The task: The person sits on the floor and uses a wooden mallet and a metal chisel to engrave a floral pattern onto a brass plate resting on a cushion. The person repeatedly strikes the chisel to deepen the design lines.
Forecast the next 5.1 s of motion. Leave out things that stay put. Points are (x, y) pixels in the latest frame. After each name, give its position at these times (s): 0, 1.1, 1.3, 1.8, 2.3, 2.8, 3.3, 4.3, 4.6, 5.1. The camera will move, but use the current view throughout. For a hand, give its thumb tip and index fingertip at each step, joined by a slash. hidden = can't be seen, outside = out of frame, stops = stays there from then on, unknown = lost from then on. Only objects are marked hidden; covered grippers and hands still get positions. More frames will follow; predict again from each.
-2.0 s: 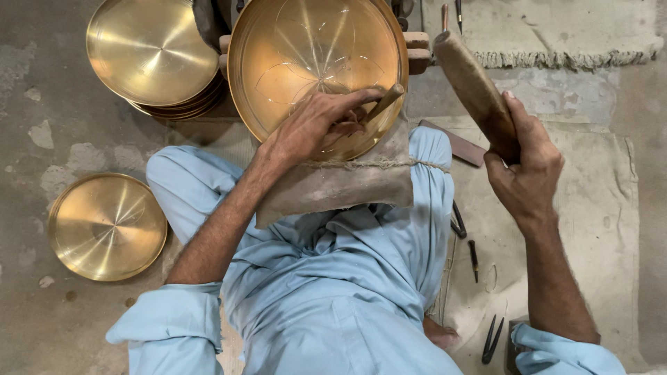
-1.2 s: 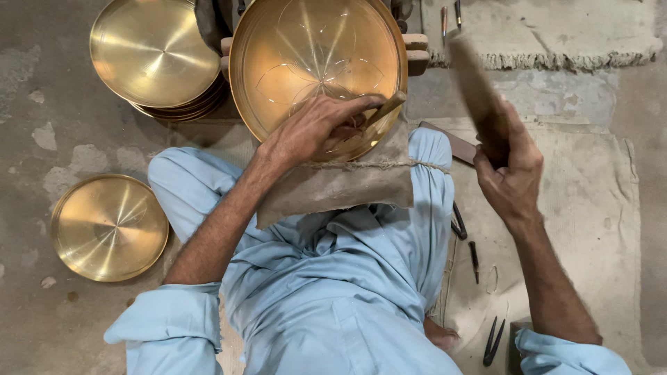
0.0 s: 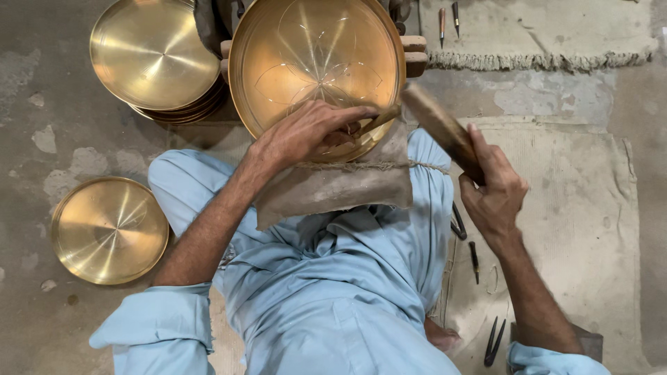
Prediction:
wooden mallet: (448, 135) (486, 142) (459, 149) (456, 154) (451, 161) (455, 158) (456, 153) (455, 165) (450, 156) (441, 118)
metal engraving chisel: (374, 123) (370, 134) (367, 136) (366, 137) (364, 139) (361, 138) (359, 135) (356, 138) (355, 131) (293, 109)
left hand: (341, 140)/(372, 109) (346, 151)/(371, 119) (345, 149)/(370, 119) (342, 151)/(369, 121) (335, 145)/(366, 123) (325, 147)/(359, 122) (331, 149)/(357, 123) (337, 151)/(358, 123) (333, 142)/(352, 122) (308, 132)/(282, 98)
right hand: (467, 172)/(479, 126) (455, 178)/(480, 137) (455, 184)/(473, 142) (449, 186)/(470, 149) (444, 190)/(463, 151) (441, 188)/(464, 149) (439, 186)/(466, 148) (435, 194)/(457, 156) (439, 185)/(457, 143) (453, 155)/(459, 108)

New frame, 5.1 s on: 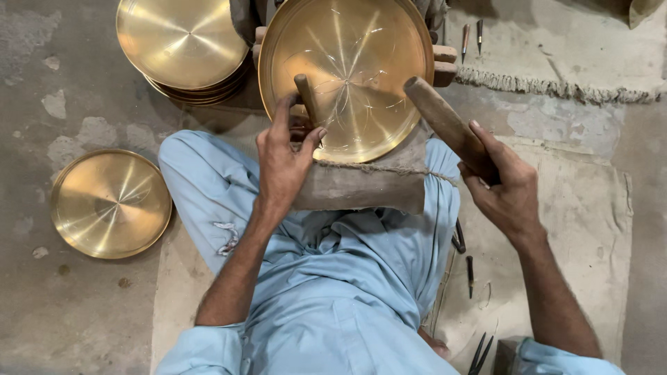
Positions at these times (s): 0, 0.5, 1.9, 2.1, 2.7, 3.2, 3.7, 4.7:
wooden mallet: (454, 131) (434, 61) (440, 136) (429, 154) (437, 175) (432, 206) (443, 216) (431, 205)
metal engraving chisel: (311, 104) (308, 110) (360, 126) (360, 128) (368, 141) (368, 153) (367, 153) (361, 137)
left hand: (322, 129)/(301, 92) (323, 130)/(295, 94) (334, 143)/(363, 113) (335, 142)/(364, 113) (345, 151)/(371, 130) (339, 155)/(372, 143) (337, 146)/(372, 140) (336, 145)/(360, 125)
right hand: (462, 169)/(475, 123) (459, 80)/(444, 39) (447, 182)/(465, 143) (442, 197)/(454, 158) (420, 218)/(443, 188) (396, 239)/(425, 216) (397, 238)/(421, 218) (400, 226)/(421, 205)

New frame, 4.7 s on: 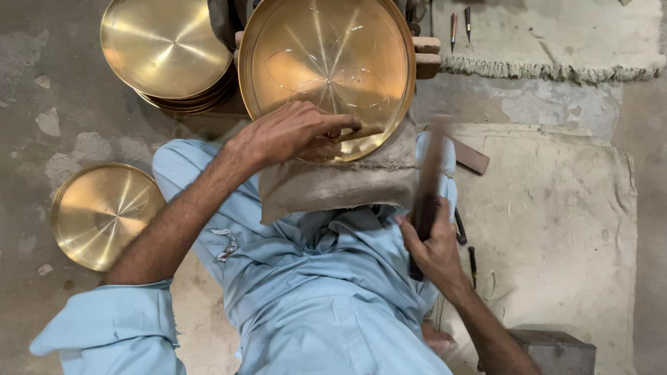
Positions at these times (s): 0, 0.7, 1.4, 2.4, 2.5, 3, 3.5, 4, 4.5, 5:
wooden mallet: (426, 198) (370, 264) (370, 264) (370, 264) (370, 264) (371, 261) (456, 166) (433, 68) (446, 27) (438, 27)
metal engraving chisel: (354, 134) (182, 140) (245, 132) (217, 88) (249, 87) (304, 89) (312, 86) stops
left hand: (330, 144)/(353, 122) (214, 155)/(177, 129) (268, 122)/(267, 129) (249, 111)/(211, 76) (274, 113)/(236, 70) (322, 107)/(293, 69) (335, 101)/(312, 64) stops
right hand: (400, 221)/(420, 198) (386, 234)/(384, 221) (400, 91)/(400, 94) (380, 161)/(384, 152) (389, 177)/(391, 168) (379, 276)/(374, 252) (474, 204)/(468, 165) (473, 90)/(456, 35) (471, 50)/(468, 15) (458, 45)/(443, 13)

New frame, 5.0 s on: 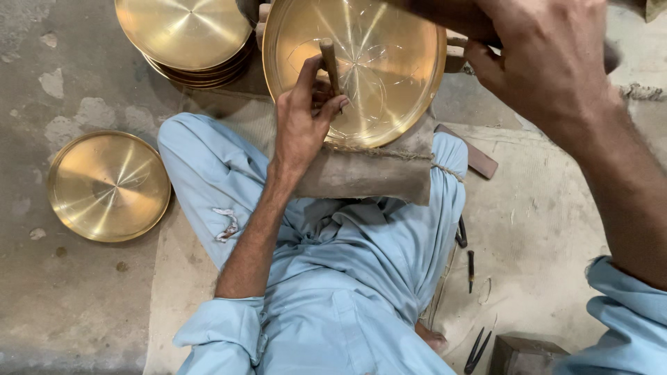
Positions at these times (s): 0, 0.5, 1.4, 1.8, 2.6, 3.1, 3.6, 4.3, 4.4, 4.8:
wooden mallet: (474, 17) (487, 19) (479, 23) (475, 45) (474, 38) (482, 50) (470, 53) (479, 37) (471, 58) (500, 57)
metal engraving chisel: (332, 71) (334, 72) (341, 76) (346, 83) (342, 81) (345, 85) (346, 85) (352, 88) (350, 90) (327, 66)
left hand: (354, 88)/(333, 46) (353, 92)/(334, 45) (355, 95)/(344, 54) (356, 105)/(348, 62) (352, 106)/(344, 64) (353, 108)/(345, 62) (350, 108)/(345, 63) (355, 114)/(352, 63) (354, 117)/(351, 65) (339, 86)/(328, 45)
right hand: (484, 43)/(473, 8) (504, 39)/(504, 11) (484, 61)/(467, 8) (483, 64)/(460, 15) (485, 59)/(466, 17) (487, 70)/(467, 13) (479, 71)/(452, 12) (483, 71)/(464, 20) (487, 76)/(461, 28) (480, 102)/(492, 58)

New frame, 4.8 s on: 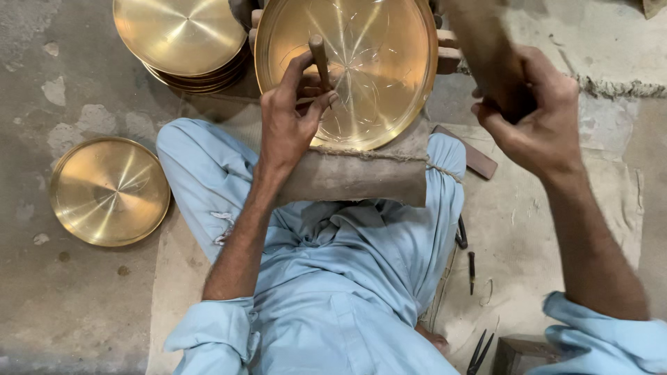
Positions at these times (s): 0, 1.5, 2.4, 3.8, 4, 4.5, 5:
wooden mallet: (492, 57) (467, 73) (513, 83) (470, 89) (521, 77) (449, 97) (496, 70)
metal engraving chisel: (323, 69) (387, 91) (383, 89) (377, 93) (377, 92) (372, 97) (371, 96)
left hand: (336, 89)/(324, 48) (359, 109)/(396, 76) (363, 113)/(384, 77) (359, 117)/(378, 76) (359, 118)/(377, 78) (356, 119)/(373, 81) (354, 121)/(370, 84)
right hand: (477, 102)/(487, 58) (476, 125)/(501, 112) (473, 130)/(497, 112) (473, 129)/(489, 107) (473, 126)/(493, 104) (488, 129)/(501, 73) (489, 127)/(501, 68)

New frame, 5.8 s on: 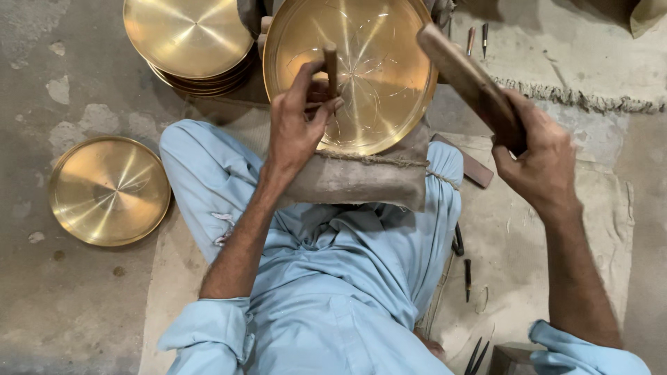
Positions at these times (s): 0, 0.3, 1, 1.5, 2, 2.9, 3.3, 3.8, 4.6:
wooden mallet: (474, 89) (465, 82) (457, 42) (472, 36) (461, 51) (456, 48) (460, 64) (455, 54) (475, 71)
metal engraving chisel: (332, 77) (332, 80) (332, 82) (332, 84) (336, 85) (345, 90) (345, 89) (348, 91) (355, 84)
left hand: (345, 98)/(336, 59) (350, 94)/(333, 54) (350, 97)/(331, 56) (351, 97)/(332, 59) (347, 105)/(332, 65) (352, 111)/(344, 68) (352, 112)/(345, 68) (349, 118)/(343, 77) (360, 105)/(360, 59)
right hand: (492, 140)/(501, 90) (487, 131)/(500, 85) (480, 68)/(459, 14) (461, 44)/(443, 2) (467, 56)/(448, 10) (472, 74)/(454, 22) (473, 78)/(458, 24) (478, 87)/(463, 33) (493, 127)/(499, 71)

